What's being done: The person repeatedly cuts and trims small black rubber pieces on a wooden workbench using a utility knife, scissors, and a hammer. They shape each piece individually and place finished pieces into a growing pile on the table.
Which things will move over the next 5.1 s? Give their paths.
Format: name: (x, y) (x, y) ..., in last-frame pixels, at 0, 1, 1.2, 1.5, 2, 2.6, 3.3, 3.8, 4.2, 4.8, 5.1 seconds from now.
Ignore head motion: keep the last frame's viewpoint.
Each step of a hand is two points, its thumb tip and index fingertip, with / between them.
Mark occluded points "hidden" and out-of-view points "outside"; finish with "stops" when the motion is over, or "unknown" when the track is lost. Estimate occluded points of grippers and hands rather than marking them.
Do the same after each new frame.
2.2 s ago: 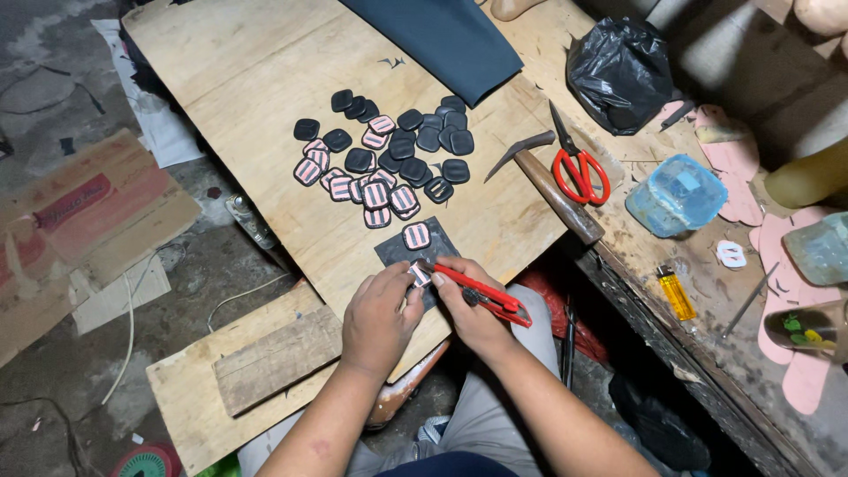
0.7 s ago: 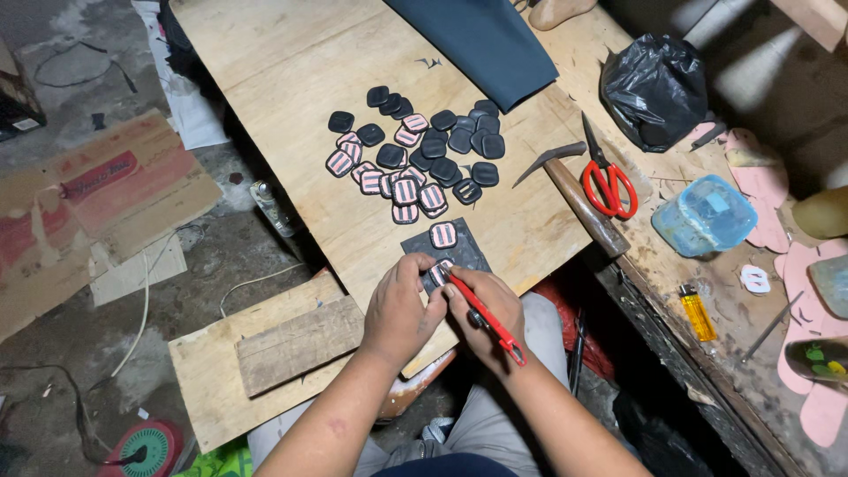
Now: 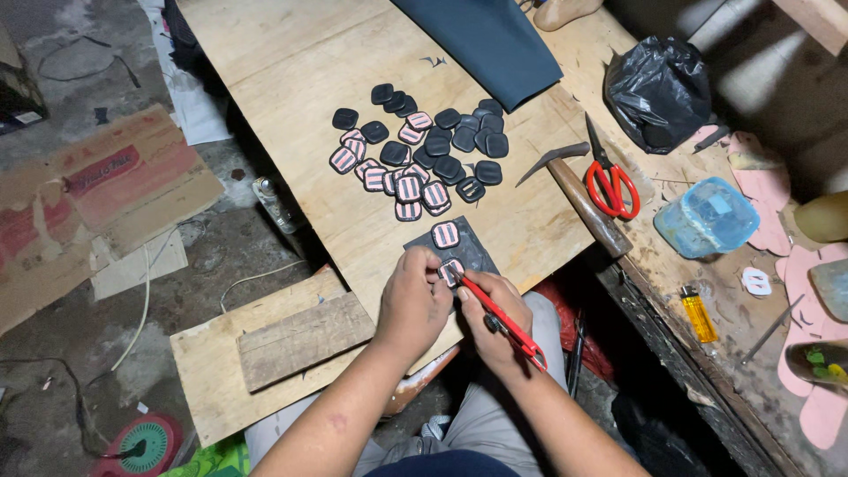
red utility knife: (501, 318) (519, 314) (542, 289) (522, 288) (515, 298) (510, 302) (522, 289) (514, 290) (506, 288) (505, 276) (502, 293)
black rubber piece with pink striped face: (450, 273) (454, 272) (448, 263) (416, 175) hidden hidden (430, 173) stops
black rubber piece with pink striped face: (447, 167) (447, 167) (447, 167) (447, 167) hidden hidden (447, 268) stops
left hand: (441, 282)/(435, 261) (441, 271)/(429, 260) (442, 262)/(435, 253) (421, 184)/(420, 168) (467, 196)/(478, 182) (488, 184)/(492, 175) (442, 266)/(443, 249) (443, 285)/(441, 263) stops
right hand: (462, 293)/(470, 276) (480, 294)/(484, 279) (502, 267)/(500, 254) (488, 270)/(486, 258) (482, 272)/(483, 259) (477, 278)/(480, 265) (488, 268)/(487, 257) (472, 272)/(476, 256) (466, 270)/(469, 254) stops

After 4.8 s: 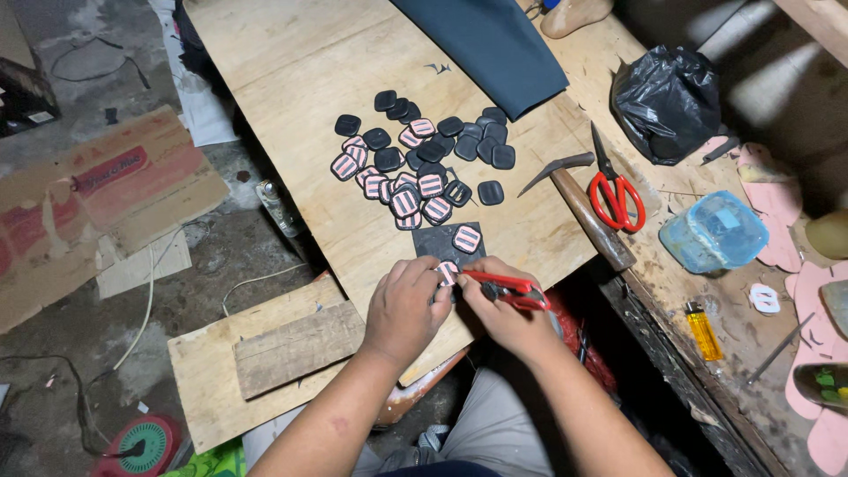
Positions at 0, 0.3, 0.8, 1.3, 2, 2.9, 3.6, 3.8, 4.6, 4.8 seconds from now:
red utility knife: (505, 288) (501, 305) (479, 323) (493, 332) (491, 336) (548, 276) (550, 291) (546, 292) (473, 277) (474, 276)
black rubber piece with pink striped face: (466, 238) (466, 238) (466, 238) (466, 238) (466, 238) (466, 238) (470, 246) (449, 229) (349, 209) (349, 209)
black rubber piece with pink striped face: (447, 273) (444, 273) (446, 274) (450, 276) (449, 274) (441, 247) (434, 285) (432, 297) (329, 285) (332, 275)
left hand: (444, 292)/(439, 281) (440, 295)/(437, 279) (439, 297)/(434, 279) (446, 296)/(444, 279) (439, 274)/(428, 262) (429, 239)/(425, 228) (470, 262)/(471, 245) (446, 236)/(447, 221) (316, 308)/(312, 266) (321, 288)/(309, 256)
right hand: (464, 280)/(466, 274) (461, 286)/(466, 268) (445, 296)/(451, 279) (457, 305)/(464, 285) (456, 305)/(465, 288) (515, 254)/(508, 244) (521, 265)/(511, 257) (515, 268)/(507, 258) (432, 249)/(430, 240) (434, 245)/(430, 237)

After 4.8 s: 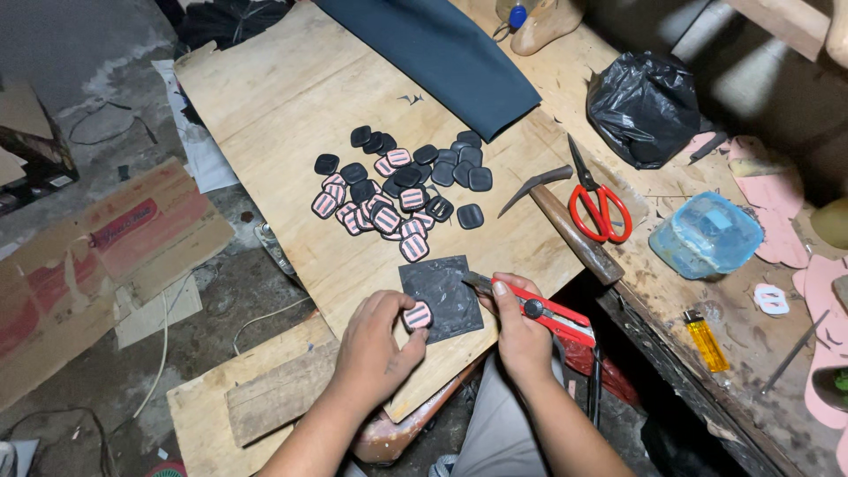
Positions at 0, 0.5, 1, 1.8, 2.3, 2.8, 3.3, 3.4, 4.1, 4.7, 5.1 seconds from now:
red utility knife: (538, 309) (534, 298) (542, 317) (486, 354) (471, 364) (569, 312) (547, 351) (540, 358) (556, 361) (607, 348) (577, 255)
dark square cutting mat: (441, 299) (441, 299) (441, 299) (441, 299) (441, 299) (441, 299) (441, 299) (441, 299) (441, 299) (441, 299) (511, 306)
black rubber piece with pink striped face: (417, 315) (463, 280) (501, 249) stops
black rubber piece with pink striped face: (469, 216) (472, 204) (432, 302) (415, 331) (411, 333) (509, 310) (509, 307) (510, 307) (515, 311) (512, 310) (492, 253)
left hand: (420, 331)/(409, 306) (466, 218)/(474, 199) (431, 314)/(431, 304) (409, 353)/(406, 335) (409, 356)/(407, 337) (508, 327)/(505, 315) (507, 329)/(501, 313) (503, 331)/(500, 315) (511, 330)/(506, 315) (503, 320)/(503, 314) (501, 289)/(492, 272)
right hand: (502, 285)/(496, 277) (497, 276)/(494, 267) (505, 296)/(500, 286) (443, 335)/(448, 315) (429, 339)/(436, 321) (524, 302)/(523, 295) (514, 326)/(519, 310) (510, 328)/(515, 314) (520, 337)/(527, 321) (565, 326)/(561, 316) (561, 285)/(575, 287)

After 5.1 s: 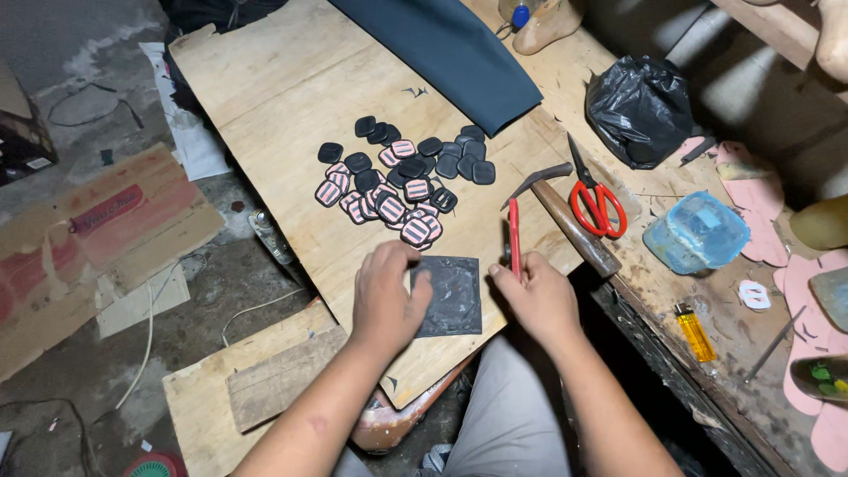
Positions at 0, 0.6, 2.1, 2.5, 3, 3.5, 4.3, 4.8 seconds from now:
red utility knife: (514, 238) (496, 240) (486, 256) (490, 249) (521, 242) (509, 330) (490, 330) (478, 339)
dark square cutting mat: (444, 297) (430, 295) (402, 323) (412, 320) stops
black rubber piece with pink striped face: (484, 172) (484, 172) (413, 319) (423, 322) (423, 318) (424, 311) stops
left hand: (423, 274)/(413, 254) (405, 324)/(407, 300) (391, 339)/(392, 293) (413, 339)/(420, 300) (424, 337)/(416, 302) (429, 330)/(425, 316) stops
right hand: (495, 272)/(512, 276) (485, 266)/(518, 257) (432, 327)/(419, 319) (488, 287)/(509, 256) (520, 276)/(508, 264) (472, 323)/(476, 309) (455, 318)/(457, 295) (444, 321)/(445, 306)

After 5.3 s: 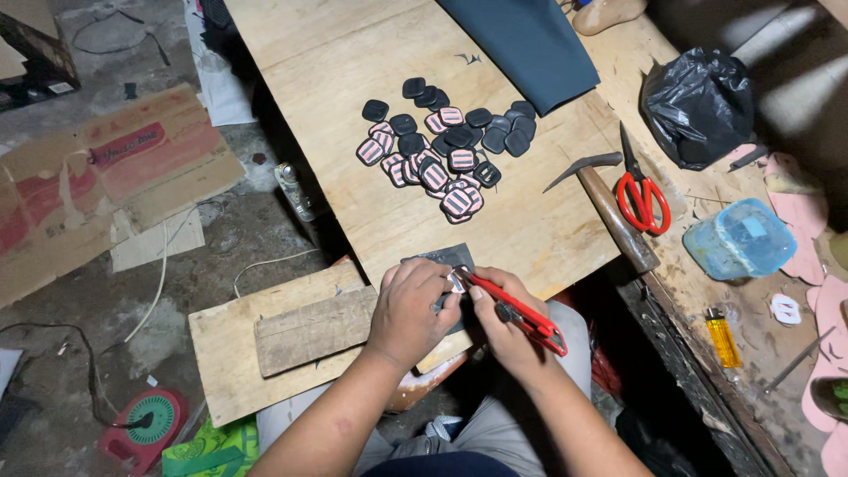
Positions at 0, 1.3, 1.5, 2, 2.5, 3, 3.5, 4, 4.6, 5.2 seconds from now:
red utility knife: (514, 310) (508, 344) (509, 341) (516, 347) (552, 270) (541, 274) (541, 277) (538, 288) (520, 296) (514, 304)
black rubber piece with pink striped face: (456, 282) (467, 284) (469, 284) (465, 278) (452, 226) (454, 219) (456, 213) stops
black rubber piece with pink striped face: (517, 143) (517, 143) (517, 143) (517, 143) (517, 143) (527, 139) (479, 183) (459, 272) stops
left hand: (454, 300)/(450, 289) (458, 300)/(459, 281) (457, 299)/(459, 278) (454, 281)/(449, 267) (449, 222)/(444, 217) (508, 155)/(525, 136) (472, 197)/(475, 185) (453, 298)/(447, 274) stops
right hand: (475, 290)/(479, 271) (474, 314)/(479, 295) (477, 316)/(481, 297) (479, 316)/(484, 296) (518, 254)/(513, 245) (506, 261)/(501, 253) (507, 263)/(502, 254) (499, 274)/(497, 258) (483, 284)/(482, 265) (476, 289)/(477, 274)

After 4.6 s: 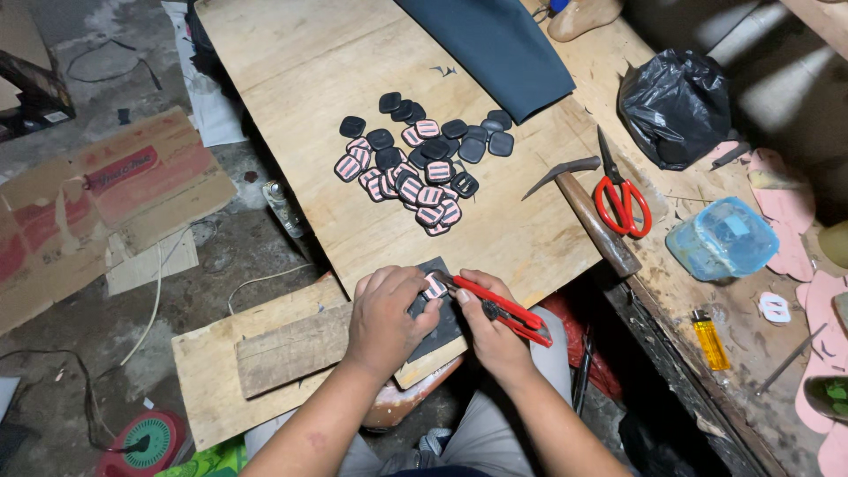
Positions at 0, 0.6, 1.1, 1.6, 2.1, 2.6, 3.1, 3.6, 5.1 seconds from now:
red utility knife: (498, 306) (488, 316) (491, 310) (461, 335) (470, 322) (473, 345) (514, 201) (504, 214) (504, 214)
red-handled scissors: (615, 188) (615, 188) (615, 188) (615, 188) (615, 188) (615, 188) (615, 188) (613, 171) (486, 414)
black rubber piece with pink striped face: (433, 285) (433, 286) (431, 285) (431, 284) (435, 285) (442, 295) (444, 299) (435, 295) (413, 337)
left hand: (435, 306)/(425, 287) (432, 308)/(426, 289) (430, 306)/(421, 289) (428, 308)/(421, 287) (429, 308)/(423, 294) (430, 301)/(426, 288) (432, 306)/(447, 281) (431, 298)/(428, 281) (404, 338)/(404, 316)
right hand: (464, 295)/(464, 275) (455, 301)/(456, 286) (458, 296)/(460, 278) (439, 309)/(443, 290) (444, 308)/(449, 293) (448, 319)/(452, 302) (498, 228)/(517, 232) (606, 179)/(618, 173) (502, 451)/(469, 427)

